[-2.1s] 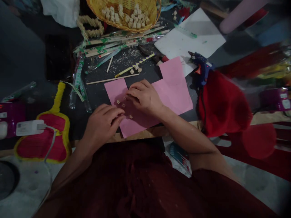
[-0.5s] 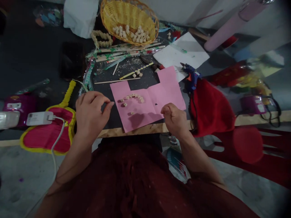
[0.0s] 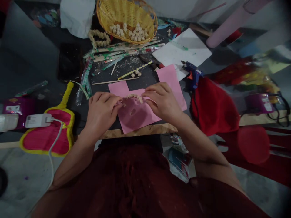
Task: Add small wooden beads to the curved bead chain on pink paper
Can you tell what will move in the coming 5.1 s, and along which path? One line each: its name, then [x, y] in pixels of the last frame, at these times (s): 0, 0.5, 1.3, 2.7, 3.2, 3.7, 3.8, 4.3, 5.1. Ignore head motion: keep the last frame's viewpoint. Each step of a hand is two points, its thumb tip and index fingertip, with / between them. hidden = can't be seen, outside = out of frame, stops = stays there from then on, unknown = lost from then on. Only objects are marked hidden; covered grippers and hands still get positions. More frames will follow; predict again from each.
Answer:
curved wooden bead chain: [134, 97] [129, 94] [129, 94] stops
left hand: [120, 104]/[122, 101] [123, 99]/[126, 98] [122, 99]/[126, 99] [120, 99]/[122, 98] [119, 100]/[122, 97] [119, 98]/[121, 96] [119, 98]/[122, 97] [121, 99]/[122, 98] [121, 100]/[122, 99]
right hand: [144, 99]/[140, 96] [135, 97]/[129, 94] [134, 96]/[128, 95] [129, 95]/[125, 95] stops

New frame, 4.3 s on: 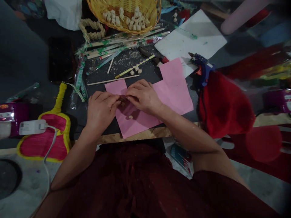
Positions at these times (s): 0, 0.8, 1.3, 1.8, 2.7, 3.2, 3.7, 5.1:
small wooden bead: [123, 104] [123, 104] [121, 105] [116, 101] [119, 100] [118, 102] [116, 102] [115, 101]
left hand: [119, 101]/[121, 99] [119, 102]/[121, 100] [123, 106]/[121, 105] [115, 102]/[116, 102] [118, 101]/[118, 102] [118, 104]/[117, 100] [115, 103]/[115, 102] [115, 104]/[120, 99]

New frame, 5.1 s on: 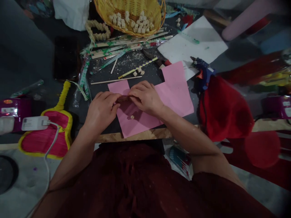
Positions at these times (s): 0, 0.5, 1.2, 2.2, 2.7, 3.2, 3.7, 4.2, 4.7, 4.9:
small wooden bead: [132, 117] [132, 117] [132, 117] [118, 104] [118, 104] [119, 104] [119, 105] [119, 105] hidden hidden
left hand: [117, 103]/[122, 99] [115, 104]/[120, 100] [129, 118]/[130, 115] [117, 105]/[115, 105] [118, 106]/[116, 103] [119, 109]/[121, 100] [118, 107]/[121, 100] [119, 108]/[122, 100] [123, 108]/[127, 100] [123, 108]/[127, 100]
right hand: [130, 96]/[126, 96] [129, 96]/[127, 97] [140, 87]/[132, 87] [137, 91]/[133, 92] [136, 94]/[133, 91] [132, 98]/[129, 94] [130, 98]/[128, 94] [132, 98]/[129, 93] [133, 96]/[129, 94] [132, 96]/[128, 94]

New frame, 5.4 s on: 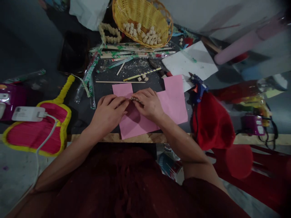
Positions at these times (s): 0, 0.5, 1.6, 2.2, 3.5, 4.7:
small wooden bead: hidden [119, 105] [122, 102] [124, 101] hidden hidden
left hand: [124, 109]/[129, 102] [114, 104]/[117, 99] [127, 102]/[127, 98] [127, 101]/[127, 99] [128, 103]/[128, 98] [128, 103]/[127, 98]
right hand: [134, 100]/[131, 96] [144, 92]/[137, 90] [142, 95]/[139, 92] [137, 99]/[135, 95] stops

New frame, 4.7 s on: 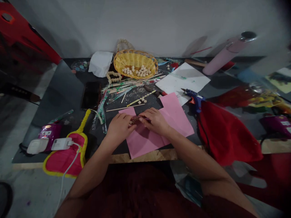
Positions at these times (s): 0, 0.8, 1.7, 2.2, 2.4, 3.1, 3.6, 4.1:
wooden bead ring frame: [114, 77] [114, 77] [114, 77] [114, 77] [114, 77] [114, 77] [111, 75] [112, 90]
right hand: [140, 118]/[138, 117] [142, 115]/[139, 116] [142, 116]/[139, 116] [142, 103]/[136, 101] [135, 88]/[133, 88] [126, 81]/[122, 81] [107, 82]/[108, 83] [112, 99]/[110, 100]

